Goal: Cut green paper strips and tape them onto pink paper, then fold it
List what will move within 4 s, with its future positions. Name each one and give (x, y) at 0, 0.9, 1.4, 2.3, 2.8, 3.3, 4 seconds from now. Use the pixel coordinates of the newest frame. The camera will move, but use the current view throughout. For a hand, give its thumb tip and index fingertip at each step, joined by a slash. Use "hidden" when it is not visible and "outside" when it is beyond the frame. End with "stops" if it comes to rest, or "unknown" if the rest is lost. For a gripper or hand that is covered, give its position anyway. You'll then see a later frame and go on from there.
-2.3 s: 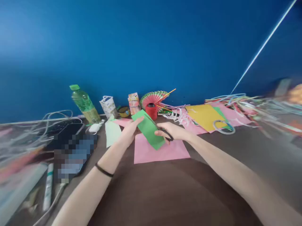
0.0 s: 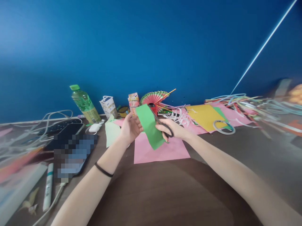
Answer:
green paper sheet: (150, 126) (138, 112) (128, 108) (124, 106) (129, 108) (130, 109) (131, 110)
left hand: (136, 113)/(142, 116) (138, 113)/(138, 110) (129, 110)/(127, 109) (124, 109)/(123, 107) (129, 110)/(128, 108) stops
right hand: (155, 127)/(160, 131) (155, 125)/(158, 129) (154, 124)/(156, 133) (153, 130)/(157, 133) stops

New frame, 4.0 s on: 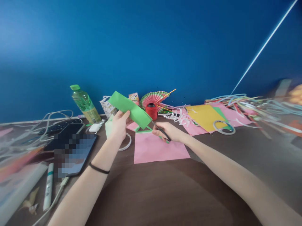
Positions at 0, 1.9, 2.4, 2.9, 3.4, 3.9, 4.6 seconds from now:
green paper sheet: (131, 110) hidden (142, 114) (145, 116) stops
black-handled scissors: (156, 126) (160, 130) (158, 132) stops
right hand: (152, 132)/(156, 134) (157, 136)/(164, 139) (157, 138)/(163, 141) (157, 140)/(162, 143) stops

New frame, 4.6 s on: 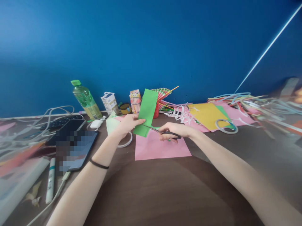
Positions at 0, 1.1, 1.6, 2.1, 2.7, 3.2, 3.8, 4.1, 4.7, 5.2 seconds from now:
green paper sheet: (147, 112) (145, 111) (124, 109) (130, 115) (134, 119) stops
black-handled scissors: (159, 131) (160, 131) (167, 124) (175, 118) (182, 118) (184, 120) stops
long green paper strip: (156, 130) (156, 130) (156, 130) (156, 130) (156, 130) (159, 133) (160, 139) (163, 140) (159, 137) (160, 135)
short green paper strip: hidden (139, 142) (139, 142) (139, 142) (139, 142) (139, 142) (139, 142) (138, 144) (139, 150) (144, 150)
left hand: (147, 121)/(146, 122) (145, 120)/(145, 119) (126, 115)/(126, 115) (134, 120)/(136, 122) (138, 125)/(139, 126) (142, 140)/(141, 140) (142, 142)/(140, 139) (142, 144)/(140, 140) (144, 149)/(140, 141) (142, 146)/(140, 142)
right hand: (158, 139)/(164, 141) (159, 140)/(164, 141) (162, 130)/(169, 129) (171, 124)/(177, 123) (184, 127)/(184, 122) (160, 130)/(164, 131) (159, 136)/(157, 134) (156, 138)/(150, 132) (171, 151)/(160, 146) (153, 142)/(154, 136)

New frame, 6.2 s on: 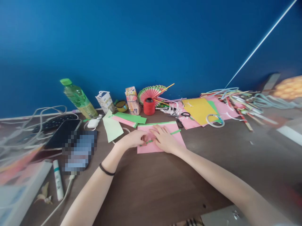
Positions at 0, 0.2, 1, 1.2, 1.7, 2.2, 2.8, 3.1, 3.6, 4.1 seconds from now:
white tape roll: (121, 136) (121, 136) (121, 136) (121, 136) (121, 136) (121, 138) (120, 133) (135, 127) (148, 120) (154, 124)
left hand: (144, 144)/(144, 143) (143, 142)/(142, 141) (142, 138)/(143, 140) (143, 138)/(144, 140) (144, 138)/(144, 140) (132, 131)/(130, 133) (123, 134)/(118, 135) (134, 126)/(134, 128) (146, 127)/(150, 129) (146, 131)/(150, 131)
right hand: (154, 138)/(150, 131) (154, 137)/(150, 130) (150, 139)/(149, 129) (150, 138)/(148, 129) (150, 138)/(149, 130) (152, 137)/(149, 129) (154, 134)/(149, 129) (155, 132)/(149, 129) (154, 120)/(151, 108) (156, 115)/(152, 115)

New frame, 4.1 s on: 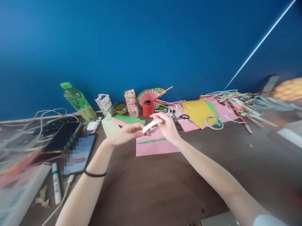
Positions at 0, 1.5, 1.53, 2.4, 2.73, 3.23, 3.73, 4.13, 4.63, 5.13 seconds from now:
black-handled scissors: (177, 119) (177, 119) (177, 119) (177, 119) (177, 119) (178, 117) (179, 104) (178, 102) (169, 105) (170, 130)
white tape roll: (153, 127) (142, 122) (142, 122) (142, 127) (141, 125) (139, 125) (138, 124) (137, 124) (137, 124) (139, 128)
left hand: (145, 135)/(149, 134) (144, 126)/(146, 127) (144, 126)/(146, 127) (147, 129)/(145, 128) (144, 128)/(142, 127) (143, 127)/(141, 127) (141, 125)/(139, 125) (140, 125)/(138, 125) (140, 125)/(138, 125) (142, 130)/(141, 128)
right hand: (155, 118)/(150, 118) (155, 128)/(149, 122) (155, 128)/(150, 121) (152, 123)/(156, 125) (183, 116)/(178, 114) (187, 117)/(183, 114) (180, 113)/(178, 109) (177, 110)/(175, 106) (176, 108)/(169, 108) (177, 133)/(171, 131)

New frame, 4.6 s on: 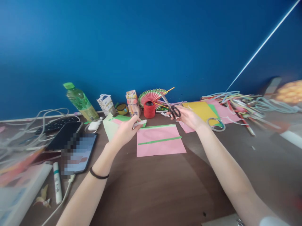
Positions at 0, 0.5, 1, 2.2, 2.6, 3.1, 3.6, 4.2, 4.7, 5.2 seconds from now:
black-handled scissors: (170, 106) (171, 130) (168, 133) (167, 133) (166, 132) (166, 132) (167, 132) (167, 133) (179, 125) (185, 123)
white tape roll: (138, 124) (140, 128) (142, 130) (142, 131) (142, 131) (142, 130) (142, 130) (143, 132) (142, 129) (148, 125)
left hand: (141, 125)/(139, 125) (143, 130)/(142, 129) (148, 133)/(146, 131) (148, 134)/(147, 132) (148, 134)/(147, 132) (147, 133)/(147, 132) (148, 133)/(146, 131) (148, 135)/(148, 133) (146, 126)/(143, 125) (147, 126)/(149, 123)
right hand: (177, 109)/(170, 109) (178, 134)/(172, 132) (176, 135)/(170, 134) (174, 136)/(168, 134) (173, 135)/(168, 134) (174, 135)/(169, 134) (174, 133)/(169, 134) (173, 135)/(169, 135) (175, 127)/(179, 129) (189, 127)/(187, 126)

